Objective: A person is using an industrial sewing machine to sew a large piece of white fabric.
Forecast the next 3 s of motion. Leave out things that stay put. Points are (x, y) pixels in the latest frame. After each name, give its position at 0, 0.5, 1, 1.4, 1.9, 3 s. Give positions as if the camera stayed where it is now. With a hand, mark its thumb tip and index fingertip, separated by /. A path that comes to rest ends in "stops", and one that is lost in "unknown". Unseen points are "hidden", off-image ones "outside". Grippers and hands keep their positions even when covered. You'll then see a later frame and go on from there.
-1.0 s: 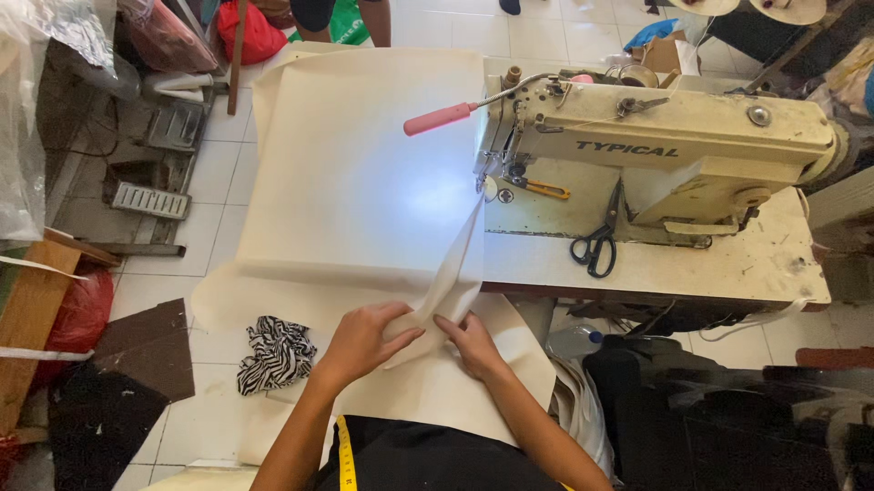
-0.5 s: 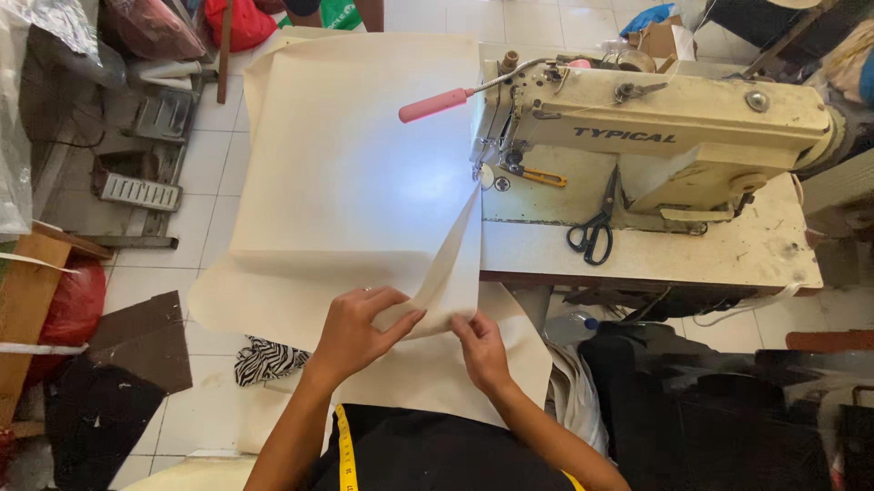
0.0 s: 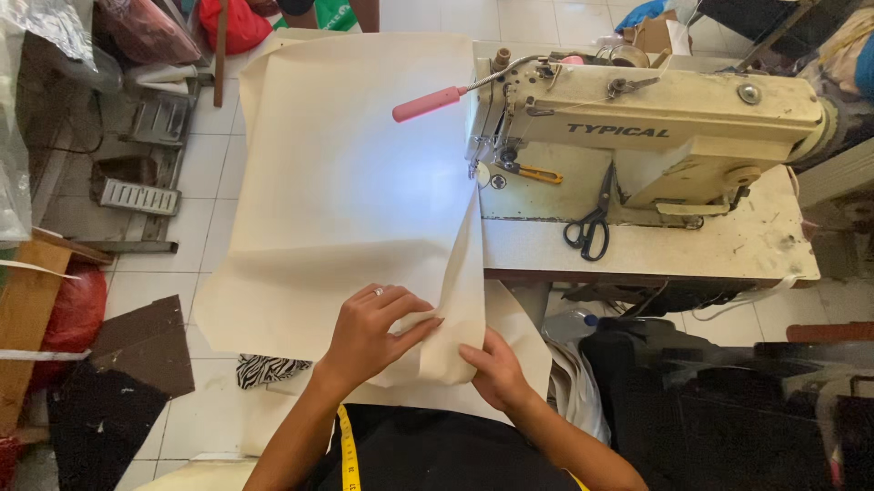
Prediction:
left hand: (439, 318)/(425, 315) (449, 342)/(450, 344) (462, 357)/(455, 368) (470, 370)/(458, 379) (475, 351)/(430, 353) (444, 337)/(413, 348)
right hand: (457, 356)/(446, 327) (463, 365)/(441, 335) (471, 361)/(447, 353) (481, 353)/(461, 378) (453, 363)/(476, 391) (465, 239)/(455, 235)

